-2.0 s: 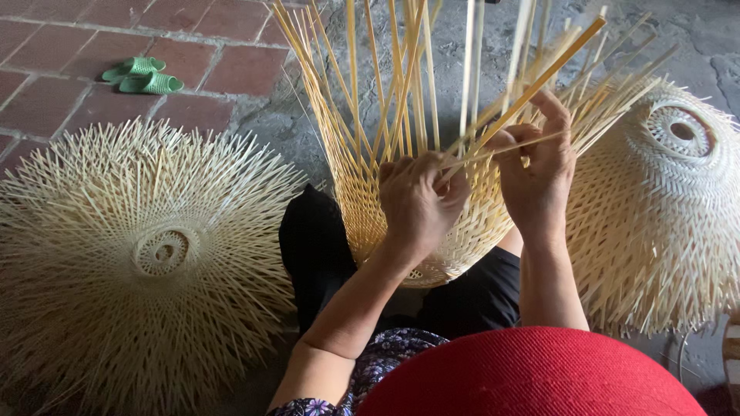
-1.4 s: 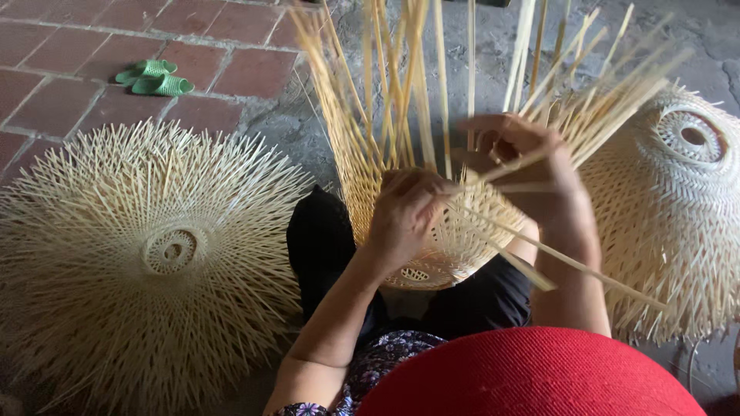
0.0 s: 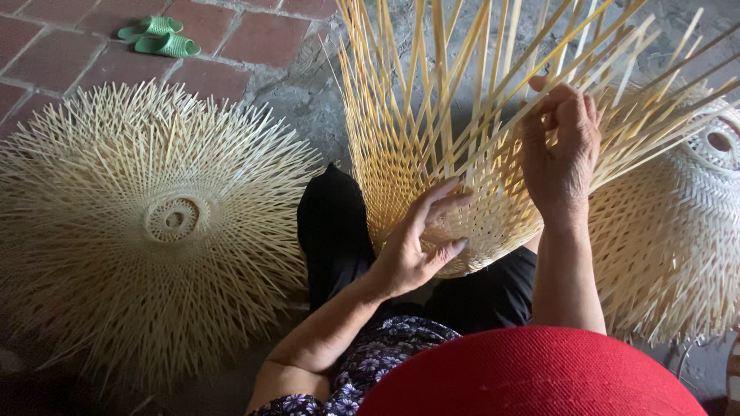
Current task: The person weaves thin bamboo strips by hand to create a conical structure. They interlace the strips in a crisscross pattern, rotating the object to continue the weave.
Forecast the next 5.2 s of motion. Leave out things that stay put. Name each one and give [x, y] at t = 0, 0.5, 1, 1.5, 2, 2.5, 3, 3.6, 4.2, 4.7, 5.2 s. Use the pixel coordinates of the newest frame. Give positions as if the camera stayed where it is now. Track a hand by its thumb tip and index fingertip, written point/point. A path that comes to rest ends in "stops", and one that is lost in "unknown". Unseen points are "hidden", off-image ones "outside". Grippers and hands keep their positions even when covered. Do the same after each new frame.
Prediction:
partly woven bamboo cone with long loose strips: [445, 162] [438, 157] [443, 164] [457, 168] stops
left hand: [465, 242]/[452, 180] [441, 186]/[433, 190] [436, 149]/[407, 112] [460, 174]/[442, 161] [473, 186]/[464, 177] [470, 186]/[464, 183] [470, 182]/[461, 171] [462, 184]/[465, 179] [461, 173]/[451, 172] [471, 160]/[456, 137] [450, 186]/[457, 173]
right hand: [528, 111]/[537, 116] [534, 110]/[540, 115] [533, 118]/[550, 89] [519, 123]/[522, 114] [508, 141]/[512, 135] [492, 150]/[500, 132] [502, 118]/[517, 93] [473, 145]/[483, 130] [494, 122]/[506, 129] [496, 127]/[510, 144] [476, 130]/[486, 105]

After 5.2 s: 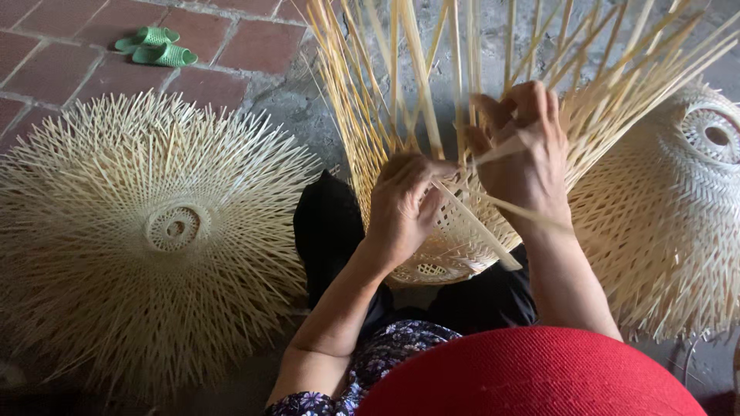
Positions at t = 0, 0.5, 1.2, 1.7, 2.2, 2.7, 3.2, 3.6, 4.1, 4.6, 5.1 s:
left hand: [445, 186]/[450, 173] [435, 188]/[435, 160] [446, 191]/[444, 186] [445, 190]/[443, 181] [446, 191]/[444, 184] [442, 192]/[439, 190] [448, 186]/[441, 175] [455, 187]/[451, 174] [455, 190]/[455, 174] [481, 112]/[499, 49] [461, 131]/[458, 86]
right hand: [468, 130]/[477, 105] [456, 130]/[476, 107] [468, 117]/[480, 102] [477, 103]/[489, 112] [476, 109]/[478, 115] [474, 157]/[468, 146] [498, 123]/[516, 98] [506, 134]/[511, 139] [512, 137]/[524, 140] [500, 129]/[507, 127] [498, 128]/[508, 110]

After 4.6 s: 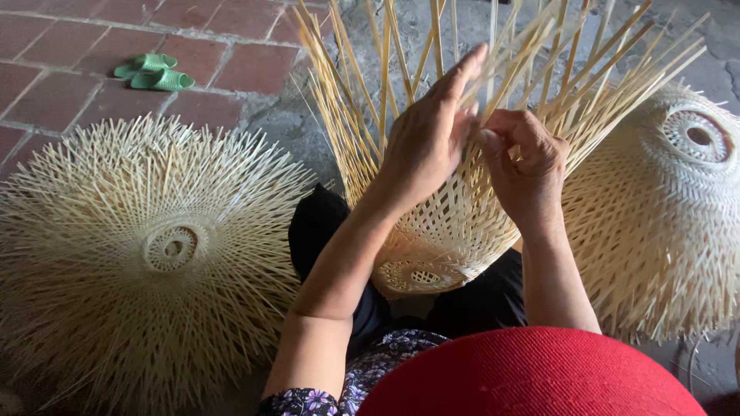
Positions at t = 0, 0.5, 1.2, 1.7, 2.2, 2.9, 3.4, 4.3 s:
partly woven bamboo cone with long loose strips: [445, 183] [442, 185] [424, 171] [422, 164] [425, 167] [429, 174] [440, 179] [441, 186]
left hand: [464, 116]/[474, 57] [445, 134]/[438, 92] [418, 173]/[408, 161] [429, 176]/[420, 167] [428, 180]/[421, 168] [461, 190]/[467, 165] [465, 188]/[462, 183] [449, 166]/[422, 126]
right hand: [481, 131]/[488, 128] [480, 130]/[487, 113] [462, 113]/[475, 123] [445, 136]/[450, 133] [451, 128]/[459, 121] [513, 126]/[527, 128] [492, 127]/[495, 135] [494, 132]/[486, 123]

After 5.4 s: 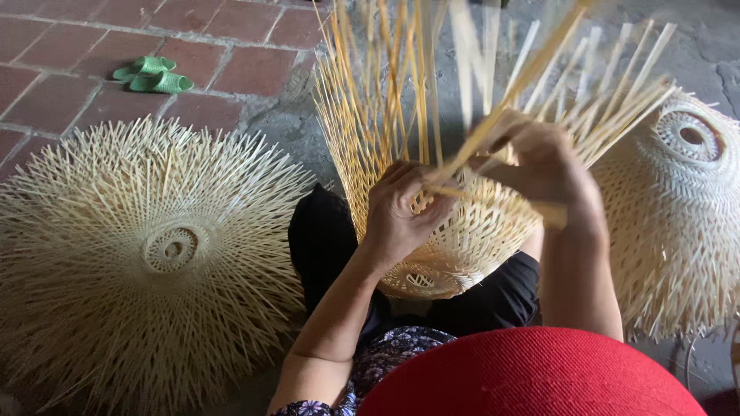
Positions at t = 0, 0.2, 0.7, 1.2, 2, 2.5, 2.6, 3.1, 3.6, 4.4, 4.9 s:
partly woven bamboo cone with long loose strips: [442, 185] [439, 184] [443, 183] [438, 182] [425, 179] [430, 180] [426, 179] [430, 179] [435, 192] [438, 194] [432, 189]
left hand: [458, 195]/[450, 178] [458, 192]/[445, 181] [446, 193]/[442, 183] [448, 187]/[433, 180] [398, 155]/[388, 155] [443, 176]/[432, 173] [437, 179]/[428, 161] [477, 201]/[473, 180] [469, 208]/[461, 199] [461, 196]/[451, 191] [462, 202]/[457, 197]
right hand: [474, 159]/[489, 162] [513, 176]/[517, 156] [470, 153]/[476, 134] [493, 170]/[506, 167] [505, 121]/[499, 124] [504, 139]/[517, 124] [507, 134]/[506, 124] [528, 169]/[525, 154] [504, 179]/[509, 168] [486, 147]/[497, 133] [458, 168]/[471, 141]

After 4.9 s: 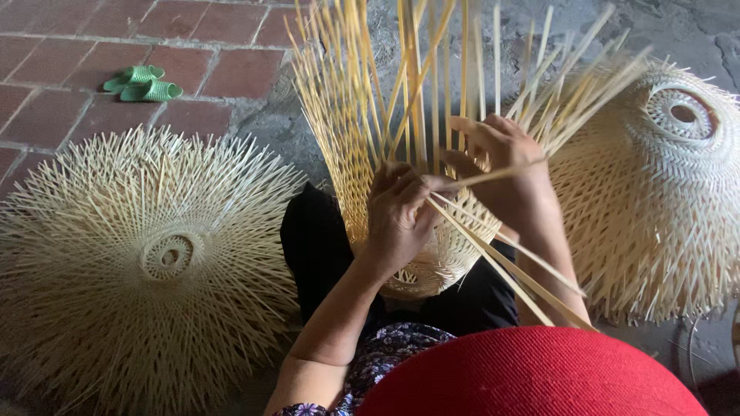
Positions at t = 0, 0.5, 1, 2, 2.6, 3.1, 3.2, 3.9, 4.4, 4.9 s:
left hand: [453, 195]/[447, 191] [448, 193]/[437, 178] [435, 190]/[437, 187] [432, 177]/[428, 166] [407, 164]/[387, 137] [439, 186]/[417, 155] [440, 183]/[423, 161] [435, 179]/[426, 163] [439, 162]/[443, 153] [457, 177]/[462, 164]
right hand: [446, 162]/[457, 134] [501, 165]/[500, 154] [471, 137]/[468, 123] [468, 126]/[469, 117] [478, 132]/[497, 100] [461, 116]/[488, 124] [466, 128]/[470, 110] [474, 159]/[485, 163] [484, 90]/[475, 92] [472, 138]/[494, 118]

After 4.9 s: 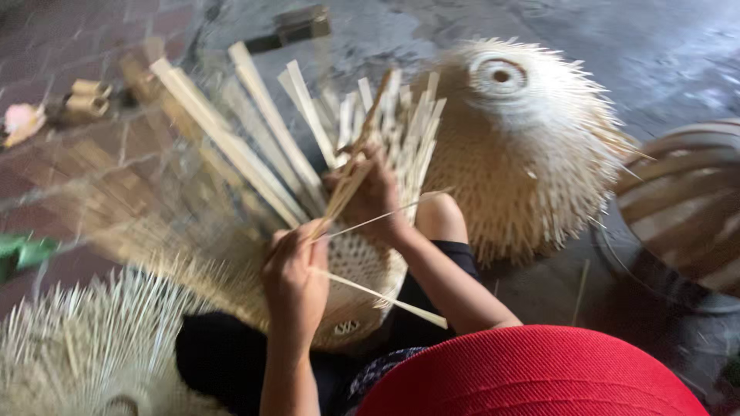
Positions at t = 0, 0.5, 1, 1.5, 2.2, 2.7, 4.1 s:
partly woven bamboo cone with long loose strips: [306, 248] [318, 236] [322, 245] [306, 251] [298, 260] [298, 259] [305, 249]
left hand: [325, 234]/[321, 223] [325, 237]/[319, 228] [324, 255]/[328, 235] [321, 247]/[311, 239] [322, 251]/[316, 239] [314, 236]/[301, 239] [319, 235]/[307, 224]
right hand: [330, 186]/[339, 161] [337, 194]/[330, 185] [318, 214]/[315, 205] [322, 194]/[323, 168] [315, 196]/[318, 198] [323, 215]/[330, 215] [323, 181]/[328, 175]

